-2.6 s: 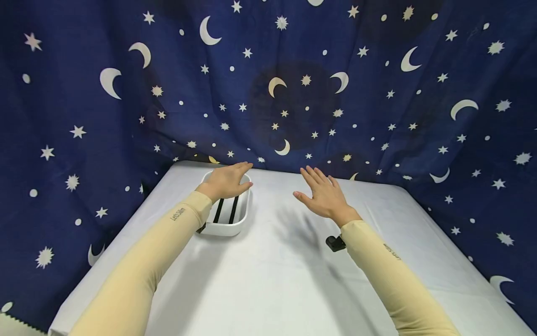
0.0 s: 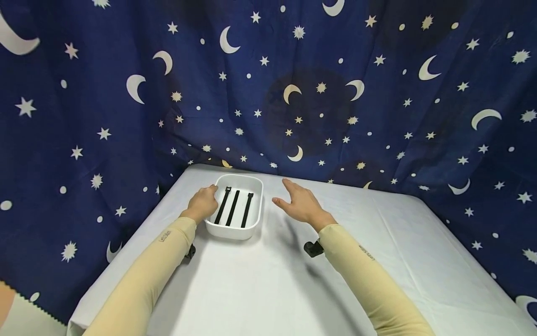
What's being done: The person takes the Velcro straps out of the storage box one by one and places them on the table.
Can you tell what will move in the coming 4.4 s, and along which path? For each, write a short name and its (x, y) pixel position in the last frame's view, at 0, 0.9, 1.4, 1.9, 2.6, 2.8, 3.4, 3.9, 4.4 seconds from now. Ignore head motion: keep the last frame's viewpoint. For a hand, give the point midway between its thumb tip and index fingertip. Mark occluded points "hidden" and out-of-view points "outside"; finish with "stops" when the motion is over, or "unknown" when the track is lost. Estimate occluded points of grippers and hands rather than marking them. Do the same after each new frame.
right hand: (287, 189) (277, 191) (268, 193) (262, 193) (256, 195) (255, 198) (249, 201) (245, 204) (240, 209)

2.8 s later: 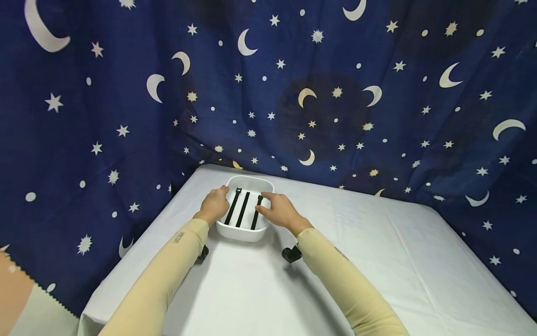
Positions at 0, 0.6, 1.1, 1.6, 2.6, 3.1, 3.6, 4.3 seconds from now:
right hand: (267, 200) (261, 203) (257, 206) (252, 211) (252, 217) (248, 218) (248, 221) (253, 220)

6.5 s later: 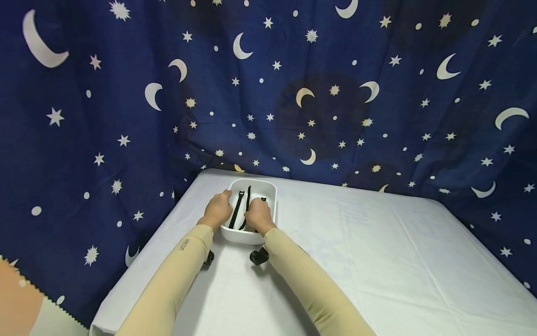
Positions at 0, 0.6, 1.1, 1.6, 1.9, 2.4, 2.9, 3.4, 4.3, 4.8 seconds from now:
black Velcro strap: (248, 206) (250, 201) (258, 197) (279, 192) (288, 194) (291, 203) (290, 212) (290, 217) stops
right hand: (259, 215) (258, 209) (266, 203) (286, 199) (295, 201) (298, 210) (297, 220) (298, 225) (301, 227) (297, 219)

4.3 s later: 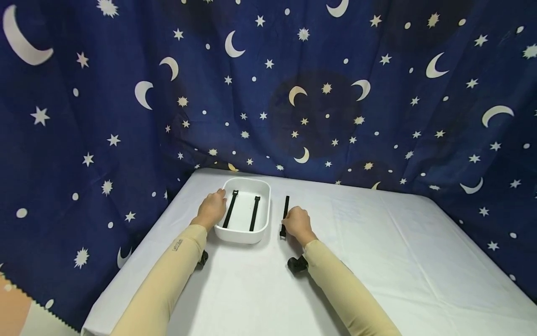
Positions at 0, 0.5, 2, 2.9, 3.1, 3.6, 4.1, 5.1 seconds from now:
right hand: (295, 225) (291, 217) (278, 203) (261, 204) (257, 206) (249, 211) (242, 219) (234, 220)

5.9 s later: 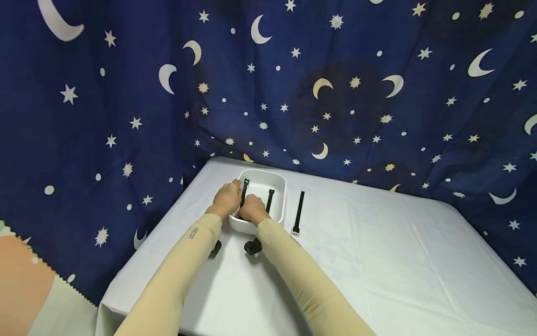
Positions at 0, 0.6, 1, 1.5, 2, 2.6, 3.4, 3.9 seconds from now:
black Velcro strap: (243, 198) (247, 197) (247, 197) (249, 196) (249, 195) (254, 191) (265, 188) (279, 186)
right hand: (250, 214) (255, 211) (256, 211) (259, 211) (259, 210) (263, 206) (274, 202) (289, 200)

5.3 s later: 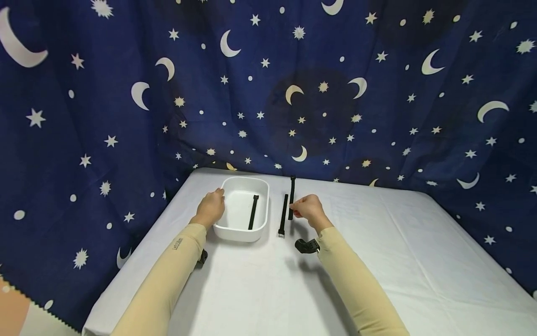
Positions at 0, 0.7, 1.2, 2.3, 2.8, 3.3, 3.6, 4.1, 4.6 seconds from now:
black Velcro strap: (292, 198) (298, 206) (300, 209) (301, 214) stops
right hand: (300, 209) (306, 217) (308, 220) (309, 225) (310, 226) (310, 226) (311, 222) (306, 217) (295, 211)

